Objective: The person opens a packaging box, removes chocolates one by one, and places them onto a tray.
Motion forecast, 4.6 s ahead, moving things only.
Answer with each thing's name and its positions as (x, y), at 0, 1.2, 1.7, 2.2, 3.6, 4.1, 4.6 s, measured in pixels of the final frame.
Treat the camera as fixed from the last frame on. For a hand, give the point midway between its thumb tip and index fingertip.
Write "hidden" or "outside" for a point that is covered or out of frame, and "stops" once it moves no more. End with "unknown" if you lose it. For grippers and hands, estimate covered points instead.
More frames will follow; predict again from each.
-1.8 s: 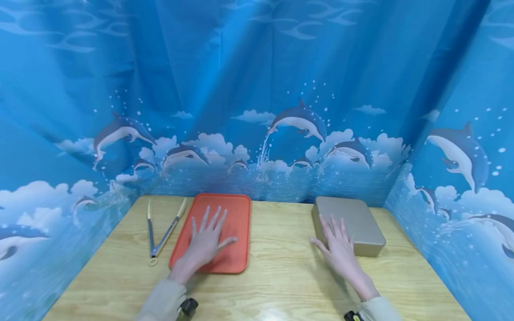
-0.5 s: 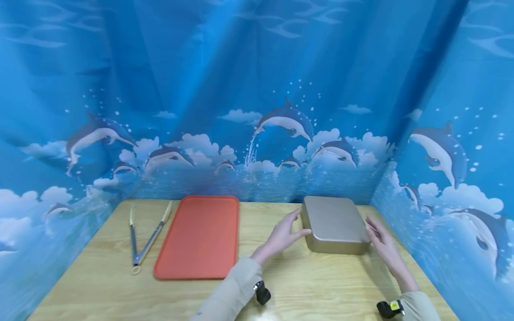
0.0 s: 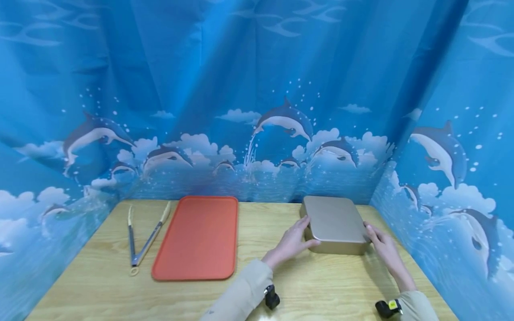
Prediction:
square gold tin box with compartments: (334, 239) (311, 238) (297, 238) (284, 239) (268, 252) (268, 259) (268, 258)
square gold tin lid: (336, 219) (312, 220) (298, 221) (284, 221) (268, 234) (269, 241) (268, 241)
left hand: (314, 229) (288, 231) (274, 231) (260, 232) (241, 248) (239, 255) (236, 241)
right hand: (366, 226) (337, 236) (322, 236) (309, 236) (297, 250) (296, 258) (300, 242)

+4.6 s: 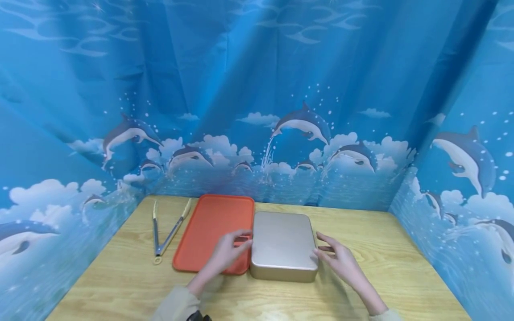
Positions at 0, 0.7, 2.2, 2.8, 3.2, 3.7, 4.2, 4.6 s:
square gold tin lid: (284, 240) (283, 241) (284, 236) (284, 230) (282, 227) (281, 223) (287, 213) (282, 216)
left hand: (252, 238) (251, 235) (252, 232) (251, 223) (250, 218) stops
right hand: (315, 243) (314, 236) (313, 233) (312, 225) stops

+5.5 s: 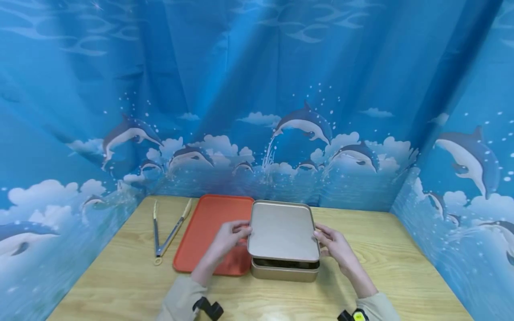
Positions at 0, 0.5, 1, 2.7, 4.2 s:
square gold tin lid: (283, 231) (308, 228) (346, 231) (365, 262) (365, 262)
left hand: (251, 225) (275, 224) (315, 229) (334, 257) (214, 204)
right hand: (315, 229) (340, 229) (378, 233) (393, 253) (306, 241)

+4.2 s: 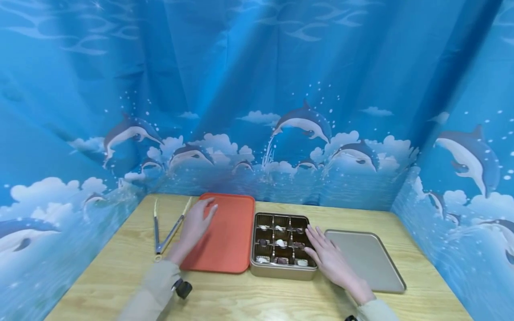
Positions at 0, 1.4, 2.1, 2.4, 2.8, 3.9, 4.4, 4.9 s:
metal tongs with cream tips: (165, 231) (164, 222) (193, 213) (205, 214) (218, 212) hidden hidden hidden
left hand: (214, 203) (168, 219) (199, 209) (214, 209) (228, 207) unknown

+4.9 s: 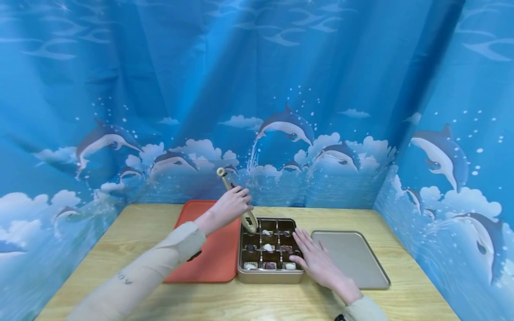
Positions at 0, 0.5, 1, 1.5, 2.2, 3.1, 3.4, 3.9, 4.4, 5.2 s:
metal tongs with cream tips: hidden (215, 207) (190, 205) (159, 201) (163, 203) (192, 205) (211, 200) (247, 197) (263, 201) (266, 203)
small white chocolate: (250, 226) (250, 223) (230, 210) (198, 205) (196, 210) hidden hidden (195, 211) stops

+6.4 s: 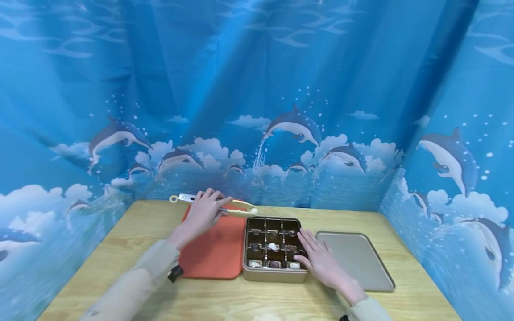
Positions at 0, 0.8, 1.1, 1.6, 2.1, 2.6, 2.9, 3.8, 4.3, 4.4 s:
metal tongs with cream tips: (215, 204) (188, 197) (193, 197) (192, 198) (199, 200) (235, 196) (256, 197) (286, 202) (283, 204) (280, 203)
small white chocolate: (253, 211) (220, 204) stops
left hand: (229, 205) (202, 201) (205, 202) (204, 201) (216, 201) (252, 201) (271, 204) (288, 214) stops

